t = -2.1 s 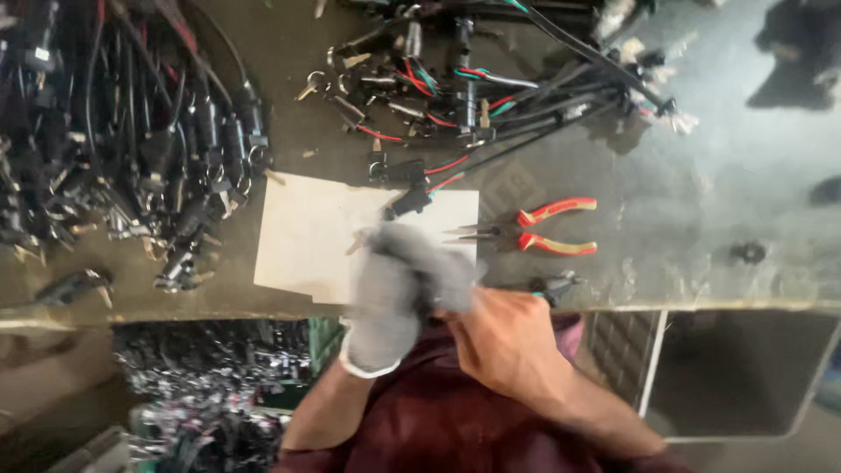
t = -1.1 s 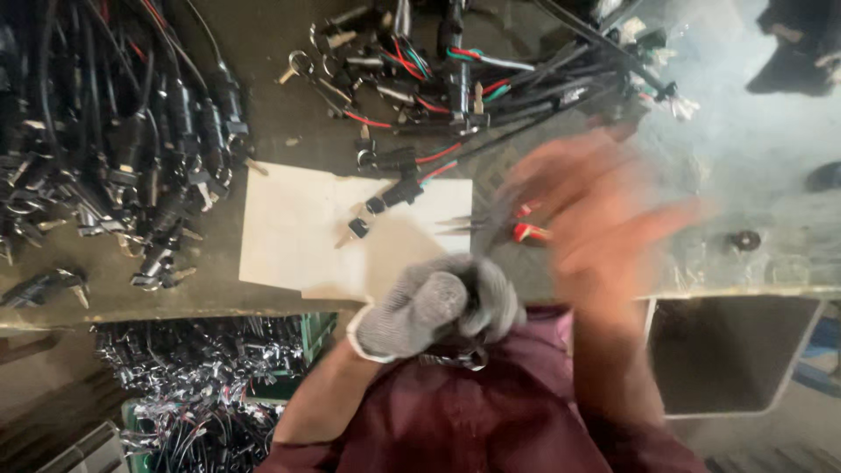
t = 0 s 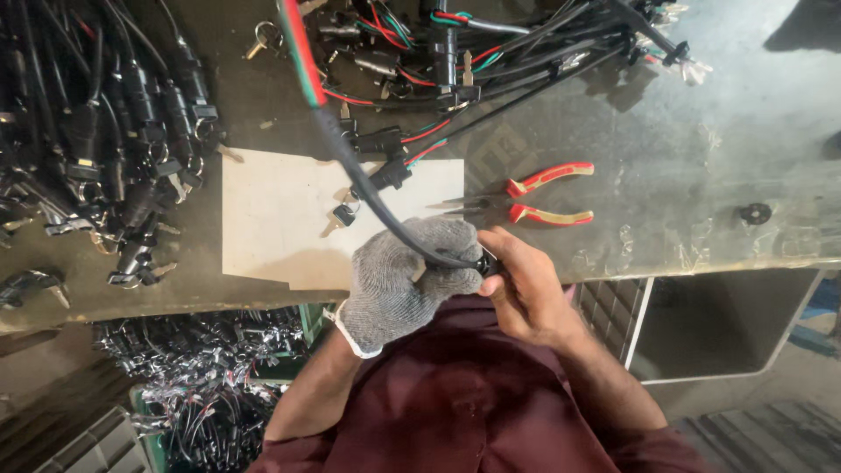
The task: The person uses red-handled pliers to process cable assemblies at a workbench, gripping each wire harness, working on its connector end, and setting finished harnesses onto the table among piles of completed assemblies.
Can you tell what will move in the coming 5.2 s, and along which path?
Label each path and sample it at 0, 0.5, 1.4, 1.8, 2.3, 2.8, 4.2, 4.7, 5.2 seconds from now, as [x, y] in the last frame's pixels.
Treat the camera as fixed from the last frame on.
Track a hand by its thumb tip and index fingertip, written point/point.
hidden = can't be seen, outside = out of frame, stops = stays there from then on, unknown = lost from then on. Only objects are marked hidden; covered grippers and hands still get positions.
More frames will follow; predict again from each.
red-handled pliers: [518, 201] [518, 201] [518, 201] [533, 236] [501, 251] [513, 247] [502, 257] [513, 267] [505, 276]
black key-switch wire harness: [381, 210] [447, 195] [406, 169] [524, 215] [533, 241] [537, 245] [500, 206] [522, 214] [513, 210]
left hand: [473, 277]/[459, 240] [485, 312]/[493, 254] [413, 240]/[427, 213] [449, 280]/[473, 234] [432, 298]/[450, 230] [511, 393]/[498, 296] [481, 301]/[438, 240] [484, 297]/[451, 245] [464, 277]/[451, 238]
right hand: [484, 273]/[479, 236] [486, 278]/[464, 260] [477, 246]/[519, 174] [514, 245]/[510, 212] [455, 241]/[502, 231] [467, 242]/[510, 219] [481, 255]/[500, 227] [475, 258]/[523, 246] [487, 286]/[512, 250]

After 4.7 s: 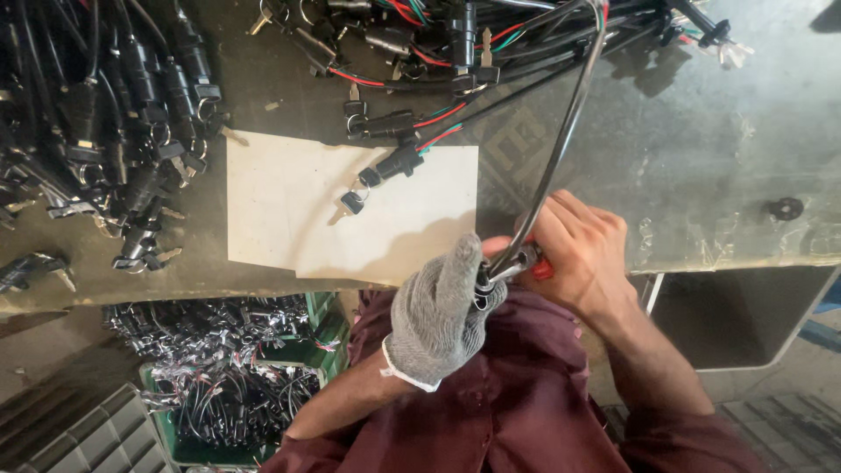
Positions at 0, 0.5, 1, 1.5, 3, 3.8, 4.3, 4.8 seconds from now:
red-handled pliers: [528, 259] [518, 267] [526, 263] [521, 255] [544, 186] stops
black key-switch wire harness: [539, 204] [529, 199] [562, 219] [534, 225] hidden hidden hidden hidden
black key-switch wire harness: [473, 118] [473, 118] [473, 118] [473, 118] [452, 215] [390, 276] [618, 384] [453, 165]
left hand: [496, 288]/[465, 236] [475, 267]/[464, 228] [497, 309]/[491, 226] [482, 285]/[485, 216] [430, 299]/[468, 303] [395, 307]/[420, 270] [575, 400]/[580, 383] [446, 232]/[472, 214]
right hand: [487, 248]/[538, 236] [498, 277]/[526, 241] [488, 244]/[525, 239] [500, 255]/[518, 238] [495, 265]/[522, 238] [445, 306]/[450, 287] [742, 379]/[688, 416] [511, 214]/[506, 158]

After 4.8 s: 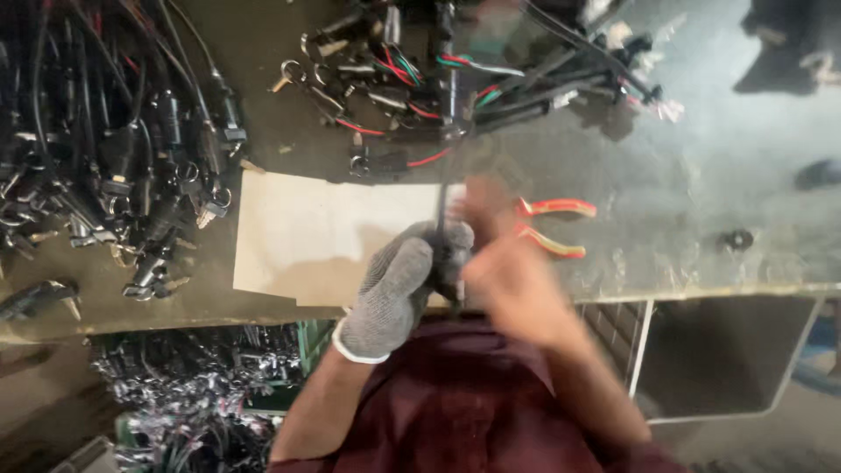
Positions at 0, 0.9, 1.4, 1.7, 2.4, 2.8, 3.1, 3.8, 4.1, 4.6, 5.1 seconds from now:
red-handled pliers: [531, 221] [531, 221] [531, 221] [531, 221] [531, 221] [531, 221] [519, 223] [496, 270] [499, 283] [495, 283] [499, 292]
black key-switch wire harness: [443, 204] [356, 291] [363, 278] [368, 267] [353, 334] [428, 182] [418, 184] [527, 248] [529, 230] [507, 225] [527, 236]
left hand: [438, 261]/[460, 246] [483, 299]/[463, 271] [476, 282]/[455, 257] [458, 283]/[456, 251] [464, 336]/[477, 302] [459, 282]/[463, 244] [420, 257]/[432, 233] [442, 309]/[449, 259] [452, 283]/[468, 245] [475, 320]/[444, 254] [460, 307]/[446, 261]
right hand: [495, 247]/[489, 198] [491, 290]/[482, 255] [473, 280]/[473, 249] [483, 282]/[464, 263] [467, 332]/[445, 326] [481, 269]/[486, 251] [479, 267]/[522, 211] [478, 263]/[484, 237] [471, 269]/[498, 256] [472, 279]/[488, 259] [499, 287]/[508, 272]

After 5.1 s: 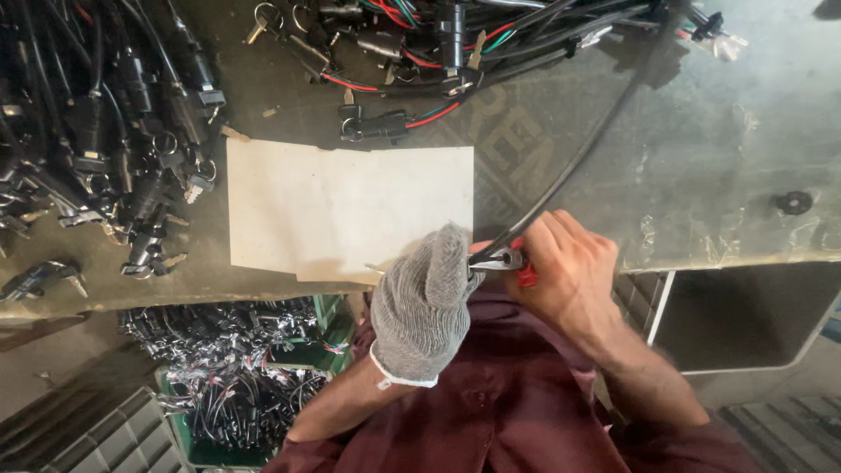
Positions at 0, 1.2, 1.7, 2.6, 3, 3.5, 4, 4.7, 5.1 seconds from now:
red-handled pliers: [513, 261] [521, 193] [522, 172] stops
black key-switch wire harness: [545, 200] [253, 212] [159, 107] stops
black key-switch wire harness: hidden hidden hidden [550, 223] [519, 226] [444, 318] [473, 296] [513, 279] [360, 292]
left hand: [470, 276]/[452, 231] [295, 202]/[232, 172] [462, 183]/[440, 118] [474, 294]/[435, 223] [481, 310]/[492, 286] [439, 289]/[453, 268] [433, 314]/[453, 303] [477, 303]/[478, 281] [455, 280]/[448, 254]
right hand: [513, 253]/[523, 238] [479, 208]/[513, 142] [494, 44]/outside [542, 222]/[511, 219] [540, 223]/[501, 227] [478, 348]/[469, 331] [476, 336]/[472, 297] [816, 347]/[722, 279] [489, 268]/[482, 233]

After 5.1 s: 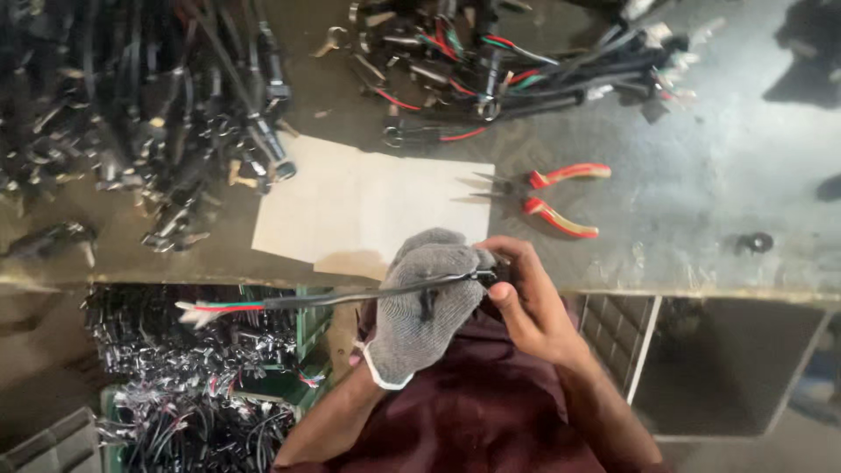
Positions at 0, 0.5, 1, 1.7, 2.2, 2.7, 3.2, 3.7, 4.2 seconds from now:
red-handled pliers: [535, 194] [535, 194] [535, 194] [535, 194] [535, 194] [544, 203] [510, 270] [507, 276] [517, 283]
black key-switch wire harness: [374, 293] [358, 302] [377, 274] [383, 242] [439, 171] [497, 186] [556, 231] [523, 204] [560, 229]
left hand: [469, 285]/[465, 261] [491, 316]/[481, 286] [487, 305]/[469, 232] [497, 312]/[509, 261] [478, 270]/[492, 246] [459, 271]/[474, 251] [475, 308]/[481, 258] [490, 315]/[465, 244] [470, 299]/[456, 255]
right hand: [496, 286]/[490, 255] [497, 301]/[486, 271] [498, 302]/[494, 265] [477, 296]/[476, 289] [487, 280]/[489, 250] [538, 229]/[562, 198] [502, 263]/[509, 244] [495, 282]/[498, 251] [513, 291]/[523, 273]

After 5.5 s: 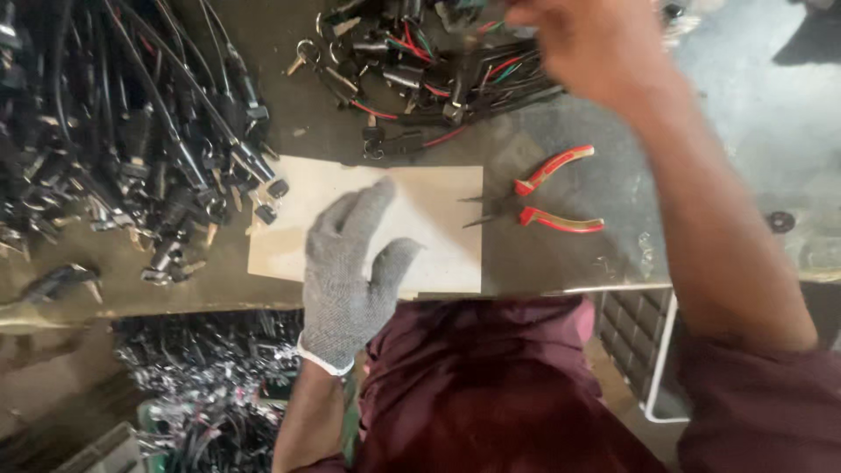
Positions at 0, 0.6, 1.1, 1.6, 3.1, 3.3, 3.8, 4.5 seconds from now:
black key-switch wire harness: [506, 16] [508, 166] [393, 289] [371, 232] [345, 279] [351, 294] [369, 232] [356, 327]
left hand: [404, 244]/[380, 190] [489, 277]/[484, 229] [460, 306]/[440, 254] [415, 265]/[429, 246] [473, 290]/[457, 275] [479, 297]/[467, 274] [463, 275]/[419, 217] [476, 333]/[488, 304]
right hand: [546, 26]/[534, 23] [511, 172]/[520, 152] [448, 308]/[430, 292] [470, 297]/[475, 244] [493, 286]/[478, 252] [499, 283]/[475, 250] [479, 274]/[468, 247] [490, 318]/[456, 308]

